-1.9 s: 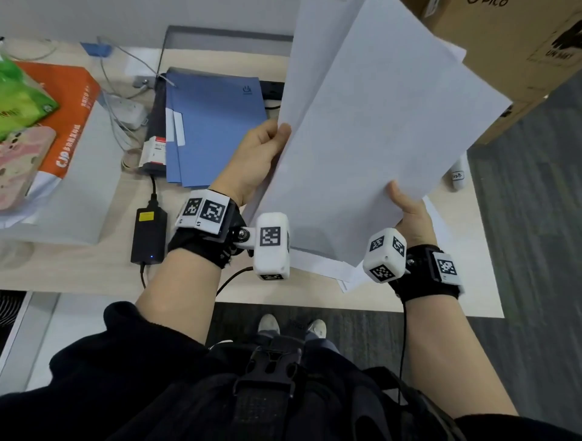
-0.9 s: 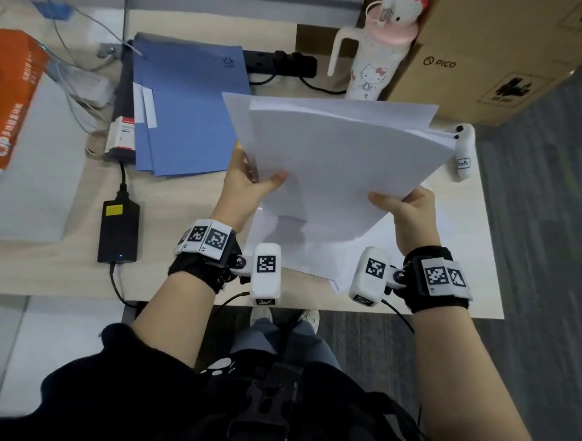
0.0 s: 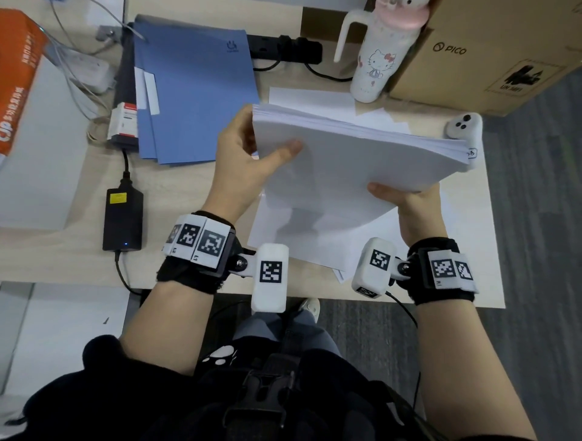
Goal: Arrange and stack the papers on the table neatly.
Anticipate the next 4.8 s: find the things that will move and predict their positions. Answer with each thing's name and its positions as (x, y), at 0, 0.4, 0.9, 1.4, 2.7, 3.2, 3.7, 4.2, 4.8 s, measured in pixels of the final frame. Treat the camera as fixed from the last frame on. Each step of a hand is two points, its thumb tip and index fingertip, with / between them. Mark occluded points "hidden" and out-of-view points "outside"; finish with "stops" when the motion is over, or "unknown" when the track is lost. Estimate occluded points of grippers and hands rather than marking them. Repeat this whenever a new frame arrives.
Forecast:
stack of white paper: (346, 168) (345, 172) (360, 174) (346, 196) (381, 192) (416, 232) (412, 232) (417, 229) (460, 221)
bunch of loose white sheets: hidden hidden hidden hidden hidden (326, 182) (326, 182) (349, 172) (372, 165)
left hand: (299, 140)/(281, 120) (300, 109)/(286, 120) (305, 178)/(300, 176) (300, 200)/(298, 185) (343, 206)/(333, 177) (309, 206)/(274, 184) (310, 213)/(273, 199) (341, 212)/(324, 184) (364, 186)/(339, 166)
right hand: (367, 189)/(380, 165) (372, 179)/(386, 160) (368, 199)/(386, 183) (357, 229)/(375, 211) (387, 235)/(392, 233) (428, 257)/(434, 254) (421, 252)/(426, 249) (427, 250)/(434, 248) (467, 243)/(477, 240)

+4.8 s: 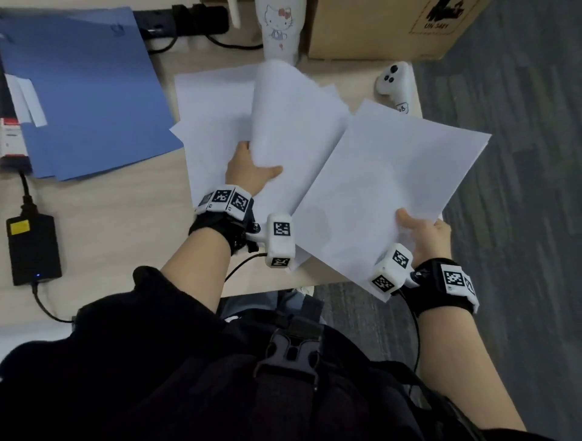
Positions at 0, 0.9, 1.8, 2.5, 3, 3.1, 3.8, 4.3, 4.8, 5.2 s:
stack of white paper: (387, 189) (388, 190) (382, 182) (351, 201) (349, 202) (348, 202) (348, 192) (335, 175) (245, 175) (208, 175)
bunch of loose white sheets: (293, 141) (304, 154) (283, 148) (269, 150) (268, 149) (270, 149) (261, 130) (198, 131) (130, 95) (194, 78)
left hand: (281, 168)/(254, 149) (289, 167)/(267, 167) (264, 186)/(263, 193) (258, 191)/(247, 191) (255, 177)/(244, 180) (258, 177)/(246, 178) (243, 162)/(243, 158) (164, 163)/(162, 164) (146, 183)/(152, 167) (146, 214)/(147, 181)
right hand: (396, 212)/(405, 206) (402, 206)/(407, 201) (397, 200)/(401, 196) (369, 213)/(374, 208) (367, 215)/(374, 213) (367, 216)/(372, 211) (366, 209)/(371, 206) (354, 203)/(361, 203) (280, 212)/(278, 207) (253, 199)/(251, 192)

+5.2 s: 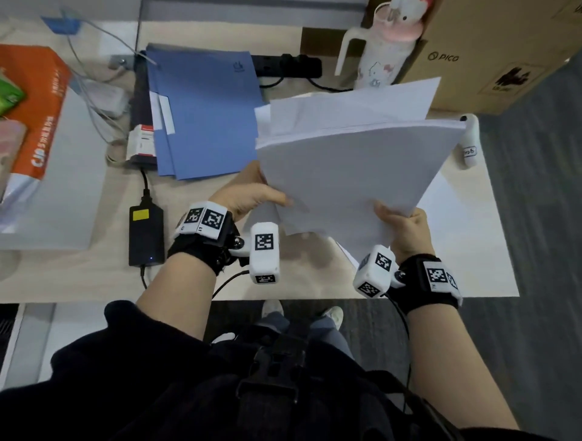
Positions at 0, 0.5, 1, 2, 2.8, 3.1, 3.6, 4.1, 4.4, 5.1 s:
stack of white paper: (346, 182) (356, 203) (360, 208) (373, 214) (349, 202) (345, 199) (347, 204) (353, 194) (355, 182) (358, 194)
left hand: (292, 208)/(302, 181) (304, 204)/(313, 178) (315, 214)/(322, 190) (321, 213)/(330, 212) (287, 128)/(298, 120) (322, 137)/(324, 129) (347, 126)/(346, 134) (304, 181)/(299, 152) (304, 176)/(295, 159) (297, 190)/(295, 181)
right hand: (371, 207)/(370, 201) (378, 222)/(387, 196) (379, 224)/(391, 204) (386, 213)/(394, 185) (377, 218)/(391, 197) (376, 216)/(385, 197) (379, 216)/(387, 198) (384, 219)/(387, 201) (389, 209)/(399, 198) (397, 219)/(414, 185)

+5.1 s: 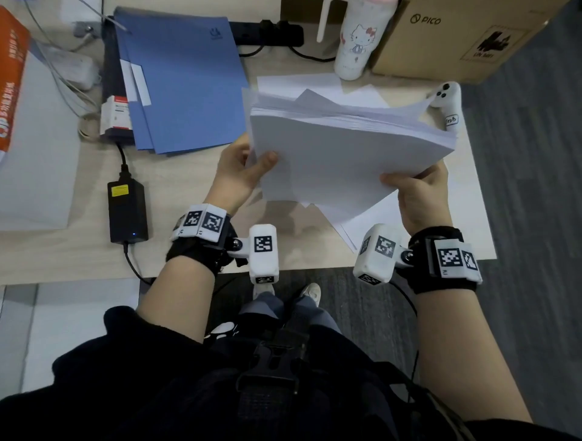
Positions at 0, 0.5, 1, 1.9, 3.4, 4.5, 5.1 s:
stack of white paper: (341, 156) (338, 165) (338, 154) (337, 140) (340, 141) (330, 141) (334, 139)
left hand: (279, 153)/(277, 145) (245, 163)/(261, 159) (246, 148)/(256, 130) (279, 105)/(284, 74) (297, 137)/(285, 114) (273, 131)/(273, 112) (284, 67)/(290, 83)
right hand: (380, 181)/(396, 147) (384, 182)/(389, 151) (385, 171)/(392, 156) (382, 171)/(386, 155) (366, 167)/(374, 147) (360, 159)/(370, 136) (425, 94)/(395, 107)

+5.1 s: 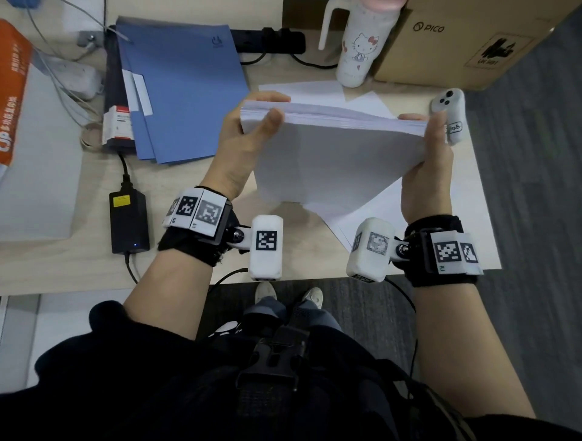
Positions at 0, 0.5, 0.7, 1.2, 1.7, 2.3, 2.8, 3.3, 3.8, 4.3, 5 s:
stack of white paper: (335, 156) (334, 160) (332, 161) (329, 167) (349, 160) (387, 218) (423, 220) (409, 215) (416, 218) (403, 189) (386, 165)
white paper sheet: hidden hidden hidden hidden hidden (383, 142) (383, 142) (375, 132) (384, 119) (389, 159) (420, 79)
left hand: (284, 89)/(290, 100) (299, 160)/(289, 136) (291, 166)/(288, 139) (284, 175)/(283, 152) (304, 182)/(299, 169) (359, 211)/(351, 193) (325, 187)/(290, 179) (329, 172)/(320, 172) (322, 167)/(321, 152) (318, 173)/(321, 171) (310, 92)/(325, 92)
right hand: (428, 112)/(397, 122) (412, 110)/(408, 147) (361, 170)/(379, 142) (347, 186)/(360, 164) (355, 207)/(361, 188) (401, 244)/(401, 236) (431, 237)/(441, 233) (417, 242)/(425, 234) (426, 238)/(432, 231) (429, 217)/(434, 212) (415, 187)/(418, 163)

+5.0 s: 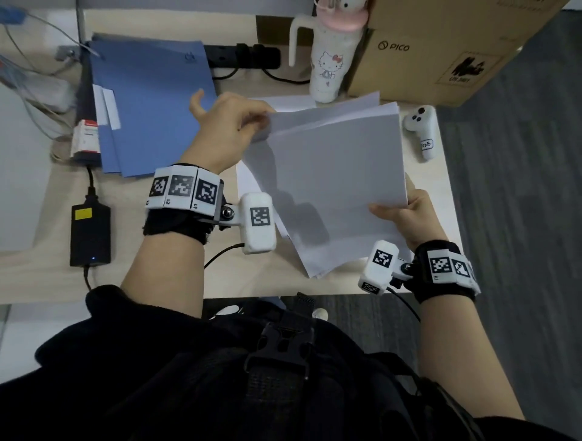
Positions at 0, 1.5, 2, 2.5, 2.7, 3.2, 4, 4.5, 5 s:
stack of white paper: (332, 186) (409, 168) (395, 178) (391, 186) (386, 190) (385, 191) (408, 228) (393, 248) (397, 251)
left hand: (253, 113)/(270, 114) (342, 146)/(344, 116) (348, 161)/(345, 134) (361, 171)/(355, 146) (352, 178)/(349, 153) (348, 183)/(346, 165) (307, 194)/(287, 174) (304, 208)/(276, 195) (304, 211)/(266, 200)
right hand: (365, 209)/(364, 186) (415, 207)/(441, 186) (410, 208)/(436, 185) (400, 212)/(415, 190) (403, 216)/(416, 195) (405, 211)/(410, 196) (420, 248)/(428, 243) (407, 262)/(415, 259) (408, 264)/(416, 262)

